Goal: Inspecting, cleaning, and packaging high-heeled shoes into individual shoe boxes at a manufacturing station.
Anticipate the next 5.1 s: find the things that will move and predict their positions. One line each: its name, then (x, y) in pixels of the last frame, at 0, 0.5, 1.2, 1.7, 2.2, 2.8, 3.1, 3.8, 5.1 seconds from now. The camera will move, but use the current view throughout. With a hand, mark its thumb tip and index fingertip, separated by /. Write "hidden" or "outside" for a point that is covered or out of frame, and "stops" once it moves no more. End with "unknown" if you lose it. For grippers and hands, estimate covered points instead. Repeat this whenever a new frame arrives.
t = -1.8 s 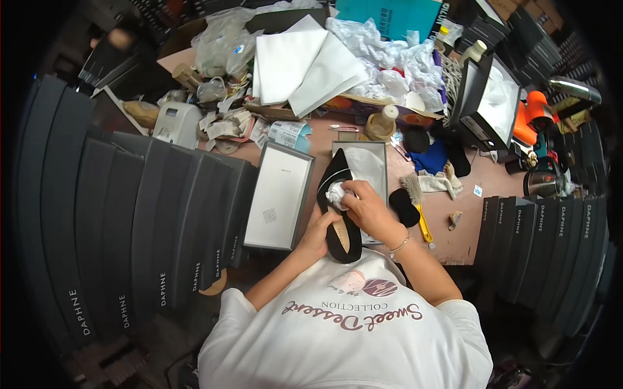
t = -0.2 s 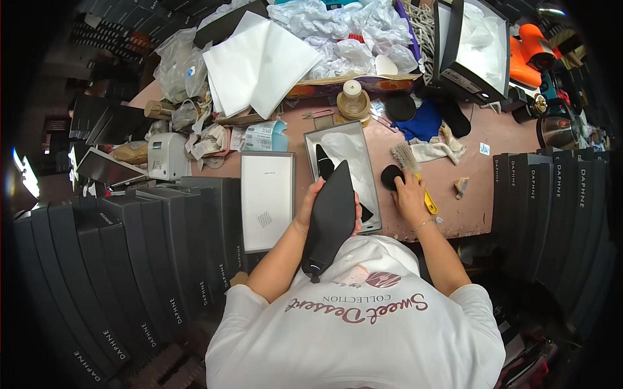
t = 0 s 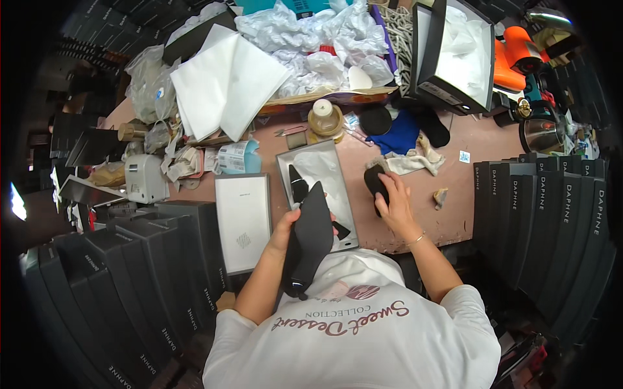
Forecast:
black pointed high-heeled shoe: (309, 236) (303, 236) (294, 263) (278, 259) (272, 263) (241, 236) (241, 234) (270, 208) (267, 241)
black oblong cleaning pad: (376, 185) (366, 123) hidden hidden hidden (276, 259) (280, 267) (306, 225) (308, 271)
left hand: (295, 206)/(323, 195) (288, 200)/(317, 192) (267, 229)/(301, 223) (252, 228)/(276, 213) (241, 233)/(269, 225) (246, 231)/(263, 224) (240, 229)/(262, 222) (269, 222)/(273, 196) (267, 221)/(276, 214)
right hand: (380, 194)/(382, 175) (368, 129)/(366, 118) (288, 287)/(295, 283) (280, 275)/(279, 271) (278, 267)/(264, 266) (299, 273)/(282, 267) (303, 281)/(284, 275) (302, 228)/(305, 206) (307, 268)/(293, 261)

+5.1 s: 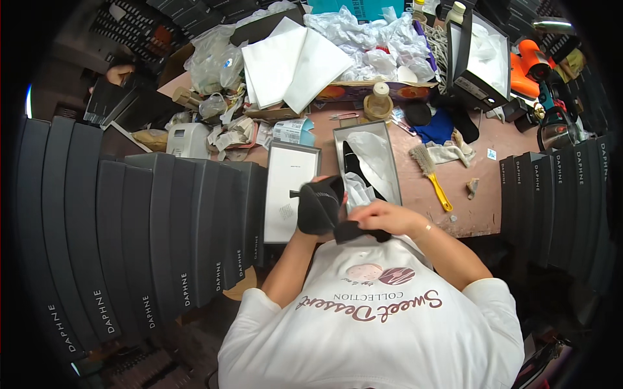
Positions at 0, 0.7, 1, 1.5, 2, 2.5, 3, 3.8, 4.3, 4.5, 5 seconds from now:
black pointed high-heeled shoe: (318, 204) (302, 170) stops
black pointed high-heeled shoe: (353, 165) (358, 182) (371, 162) (338, 187) (338, 190) (352, 188) (352, 207) (349, 211) (327, 214) (331, 215) (304, 184)
black oblong cleaning pad: (360, 231) (374, 214) (382, 198) (385, 190) (353, 217) (415, 124) hidden hidden hidden hidden hidden
left hand: (322, 184)/(330, 180) (331, 197)/(356, 203) (344, 184)/(349, 181) (310, 171)/(346, 170) (335, 169)/(337, 168) (335, 159)/(372, 172) (343, 172)/(369, 179) (328, 179)/(367, 169) (306, 184)/(338, 171) (302, 208)/(345, 203) (298, 180)/(319, 180)
right hand: (359, 229)/(345, 223) (371, 206)/(375, 196) (389, 203)/(392, 179) (389, 182)/(383, 180) (363, 226)/(363, 214) (419, 120)/(418, 114) (351, 210)/(357, 205) (355, 235)/(358, 235) (340, 261)/(330, 258) (344, 258)/(332, 254) (345, 229)/(329, 214)

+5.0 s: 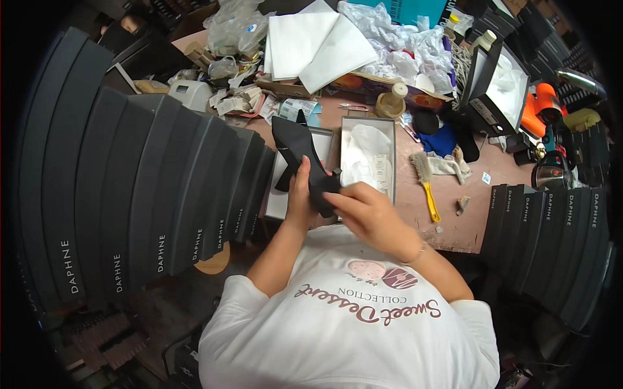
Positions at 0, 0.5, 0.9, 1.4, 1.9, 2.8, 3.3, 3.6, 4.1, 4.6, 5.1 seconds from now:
black pointed high-heeled shoe: (304, 163) (307, 159) (335, 145) (323, 207) (328, 175) (326, 192) (319, 153) (316, 153) (328, 166) (346, 171) (353, 168)
black oblong cleaning pad: hidden (351, 204) (373, 170) (350, 197) (352, 189) (347, 182) (409, 204) stops
crumpled white paper wad: hidden hidden hidden hidden hidden hidden hidden hidden (371, 182) (356, 160) (349, 149)
left hand: (300, 158)/(320, 163) (298, 164)/(328, 167) (325, 161)/(331, 151) (348, 190)/(368, 200) (329, 167)/(342, 167) (327, 156)/(344, 167) (311, 175)/(327, 175) (308, 173)/(326, 174) (319, 187)/(339, 191) (335, 189)/(354, 195) (351, 190)/(363, 195)
right hand: (342, 215)/(330, 197) (361, 220)/(349, 205) (372, 178)/(374, 158) (343, 214)/(338, 191) (375, 201)/(368, 186) (350, 202)/(341, 192) (359, 204)/(355, 181) (375, 163)/(365, 148) (362, 211)/(361, 205) (362, 159)/(365, 153) (355, 158)/(364, 144)

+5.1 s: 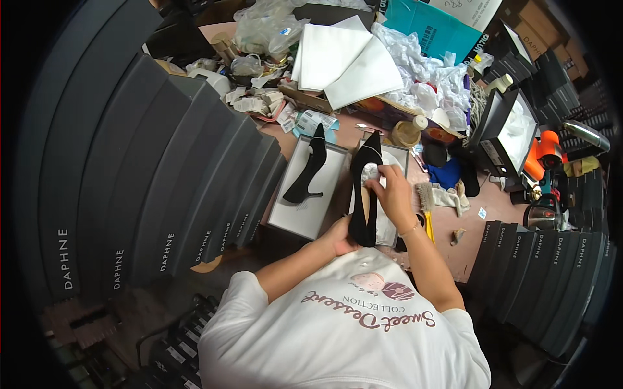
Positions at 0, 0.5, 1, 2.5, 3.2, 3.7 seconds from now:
black pointed high-heeled shoe: (310, 167) (310, 167) (320, 170) (320, 182) stops
black pointed high-heeled shoe: (365, 190) (382, 194) (372, 207) (365, 209) (373, 200) (365, 196)
crumpled white paper wad: (311, 150) (311, 150) (314, 159) (315, 173) stops
crumpled white paper wad: (370, 173) (382, 174) (366, 191) (391, 164) stops
white card toe insert: hidden hidden hidden hidden (382, 199) (363, 192)
left hand: (358, 210)/(370, 217) (334, 211)/(320, 192) (322, 185)/(307, 183) (362, 216)/(370, 218) (372, 224)/(373, 210) (364, 224)/(349, 196)
right hand: (369, 180)/(380, 169) (385, 178)/(394, 159) (378, 229)/(388, 206) (392, 197)/(392, 183) (392, 209)/(391, 200) (362, 209)/(364, 208)

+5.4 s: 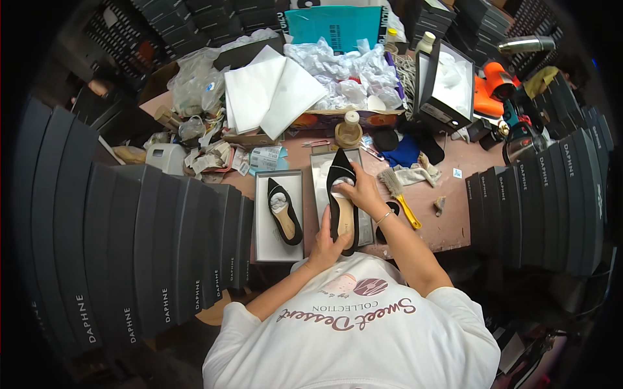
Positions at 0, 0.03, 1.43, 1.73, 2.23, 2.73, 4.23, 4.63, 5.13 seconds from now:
black pointed high-heeled shoe: (342, 201) (346, 199) (329, 206) (340, 219) (350, 208) (347, 205) (339, 179) (343, 202) (309, 221)
black oblong cleaning pad: (387, 219) (387, 219) (330, 236) (340, 187) (364, 163) (391, 153) (335, 205) (362, 158) (320, 185)
crumpled white paper wad: (342, 186) (346, 184) hidden hidden (344, 198) hidden hidden (345, 189) hidden
left hand: (346, 232)/(328, 205) (347, 229)/(329, 202) (326, 213)/(324, 197) (338, 230)/(332, 202) (317, 205)/(314, 189) (307, 205)/(328, 193) (305, 196)/(318, 177) (310, 213)/(341, 211) (333, 214)/(338, 211)
right hand: (340, 186)/(351, 164) (342, 182)/(353, 164) (332, 252)/(330, 244) (342, 203)/(340, 193) (359, 171)/(357, 163) (397, 152)/(389, 148) (340, 224)/(333, 209) (369, 156)/(356, 149) (319, 219)/(312, 173)

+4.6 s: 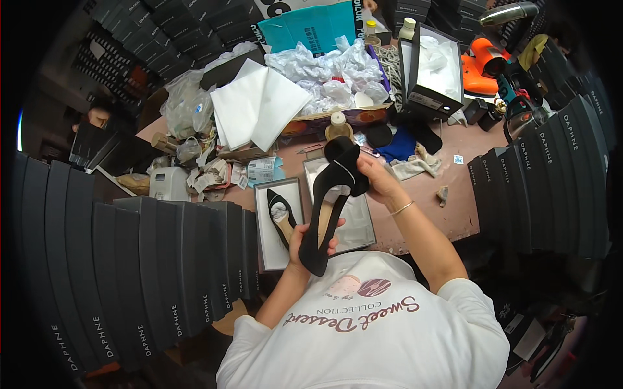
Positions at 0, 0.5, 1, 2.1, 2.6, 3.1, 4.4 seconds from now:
black pointed high-heeled shoe: (282, 216) (282, 216) (282, 216) (277, 220) (287, 216) (314, 222) (287, 219)
black pointed high-heeled shoe: (327, 209) (295, 232) (297, 223) (321, 204) stops
black oblong cleaning pad: (347, 160) (299, 197) (361, 164) (364, 201) (343, 189) (317, 176) (348, 200)
crumpled white paper wad: (279, 211) (279, 211) (279, 211) (279, 211) (288, 194) (313, 207) hidden
left hand: (305, 221)/(335, 215) (327, 220)/(333, 215) (307, 217)/(325, 217) (282, 229)/(279, 228) (297, 229)/(306, 226) (314, 235)/(320, 231) (294, 219)/(311, 215)
right hand: (354, 157)/(342, 152) (307, 228)/(294, 185) (358, 176)/(361, 153) (363, 206)/(363, 192) (310, 262)/(295, 257) (324, 190)/(317, 180) (349, 208)/(347, 190)

